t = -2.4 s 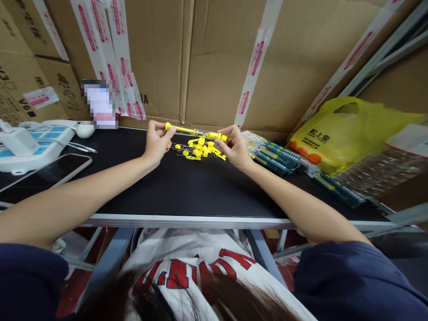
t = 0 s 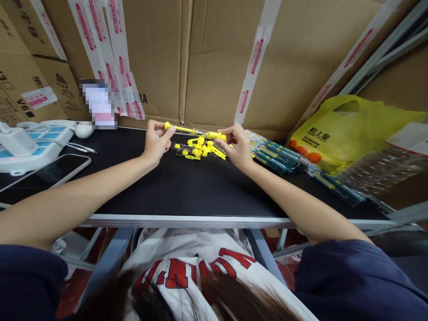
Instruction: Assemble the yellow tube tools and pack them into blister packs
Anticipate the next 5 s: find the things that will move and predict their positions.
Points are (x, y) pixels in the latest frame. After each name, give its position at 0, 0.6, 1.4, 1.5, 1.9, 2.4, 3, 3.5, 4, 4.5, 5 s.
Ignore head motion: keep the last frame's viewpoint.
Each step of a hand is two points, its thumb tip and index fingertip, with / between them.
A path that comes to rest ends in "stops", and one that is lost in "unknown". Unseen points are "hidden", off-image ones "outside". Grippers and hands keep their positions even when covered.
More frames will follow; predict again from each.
right hand: (215, 140)/(220, 134) (213, 143)/(218, 138) (215, 140)/(219, 135) (215, 140)/(219, 135) (213, 142)/(218, 137) (212, 144)/(218, 139) (212, 145)/(218, 141) (209, 149)/(215, 144) (210, 148)/(217, 141) (215, 144)/(215, 139) (211, 148)/(215, 141)

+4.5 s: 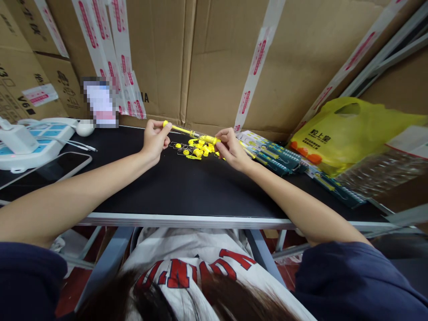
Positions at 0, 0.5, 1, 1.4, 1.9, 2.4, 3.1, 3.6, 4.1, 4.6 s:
yellow tube tool: (192, 134) (193, 135) (194, 136) (193, 136) (193, 135) (194, 135) (199, 139) (207, 141) (209, 145) (214, 141)
left hand: (172, 125)/(162, 126) (173, 126)/(163, 128) (171, 127)/(163, 129) (171, 127)/(163, 129) (172, 126)/(162, 127) (175, 127)/(172, 124) (180, 138)/(182, 140) (193, 160)/(191, 156) (206, 162)/(201, 160) (223, 144)/(224, 120)
right hand: (216, 144)/(217, 139) (212, 148)/(216, 141) (215, 146)/(215, 140) (214, 148)/(214, 142) (215, 147)/(215, 142) (215, 147)/(215, 142) (214, 142)/(219, 134) (222, 132)/(224, 124) (221, 133)/(215, 118) (227, 129)/(216, 115)

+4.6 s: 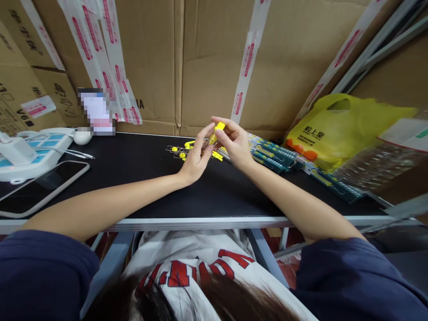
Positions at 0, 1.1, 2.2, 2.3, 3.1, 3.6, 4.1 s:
left hand: (217, 146)/(217, 122) (215, 149)/(215, 122) (216, 148)/(218, 127) (216, 145)/(216, 125) (222, 136)/(218, 132) (222, 138)/(219, 135) (225, 140)/(221, 137)
right hand: (219, 131)/(210, 118) (223, 125)/(216, 126) (222, 125)/(222, 130) (222, 126)/(219, 128) (223, 125)/(217, 126) (222, 129)/(218, 128) (220, 130)/(227, 131)

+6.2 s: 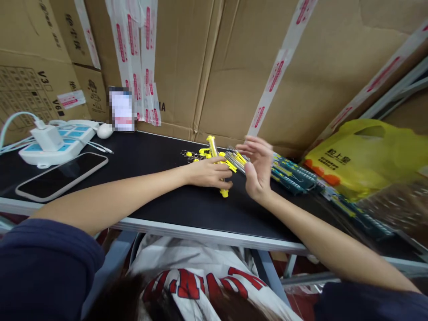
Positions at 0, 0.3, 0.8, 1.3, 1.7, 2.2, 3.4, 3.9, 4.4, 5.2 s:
yellow tube tool: (218, 167) (208, 153) (177, 140) (176, 139) (179, 144) (188, 149) (193, 165) (193, 167) (197, 167) (199, 167)
thin curved metal wire: hidden hidden hidden hidden hidden hidden (222, 147) (222, 148) (230, 140) (233, 138)
left hand: (223, 178)/(227, 186) (216, 163)/(218, 167) (194, 144)/(194, 139) (192, 142)/(193, 137) (194, 146)/(193, 142) (203, 147)/(201, 142) (216, 160)/(213, 159) (219, 160)/(213, 164) (218, 149)/(211, 155) (213, 148)/(212, 152)

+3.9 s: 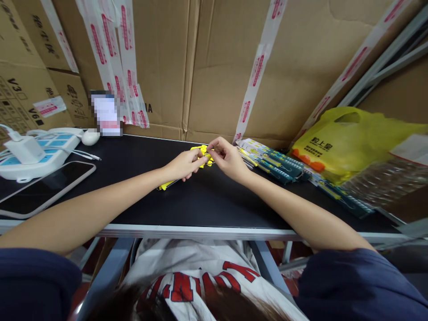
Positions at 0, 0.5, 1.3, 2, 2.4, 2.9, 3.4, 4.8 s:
thin curved metal wire: (211, 146) (218, 138) (220, 135) (216, 136) (216, 131) (215, 131) (214, 133) (212, 133)
left hand: (209, 159)/(203, 163) (206, 147)/(201, 154) (202, 147)/(202, 151) (206, 148)/(204, 157) (207, 147)/(207, 161) (206, 147)/(207, 162) (204, 149)/(208, 163) (204, 143)/(206, 161)
right hand: (209, 152)/(209, 152) (205, 151)/(215, 142) (208, 150)/(214, 151) (207, 151)/(211, 156) (208, 149)/(214, 154) (209, 151)/(212, 155) (208, 153)/(214, 159) (212, 143)/(214, 157)

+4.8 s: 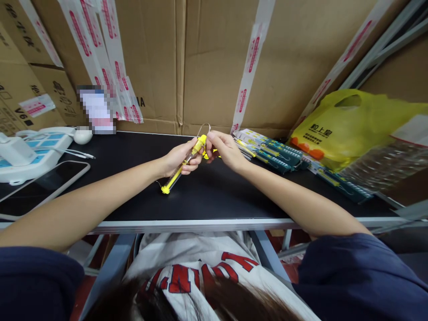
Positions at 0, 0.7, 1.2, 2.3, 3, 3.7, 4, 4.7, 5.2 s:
yellow tube tool: (184, 165) (186, 160) (189, 163) (185, 156) (182, 154) (184, 157) stops
left hand: (199, 136)/(201, 154) (201, 139)/(204, 151) (207, 154)/(205, 159) (202, 159)/(198, 149) (199, 159)/(196, 149) (200, 164)/(196, 154) (201, 165)/(196, 158) (202, 160)/(196, 163) (206, 155)/(201, 162)
right hand: (206, 134)/(209, 150) (206, 136)/(207, 140) (210, 154)/(207, 146) (207, 157)/(207, 150) (204, 159)/(204, 151) (203, 162)/(206, 155) (201, 164)/(204, 158) (201, 159)/(202, 152) (210, 159)/(207, 150)

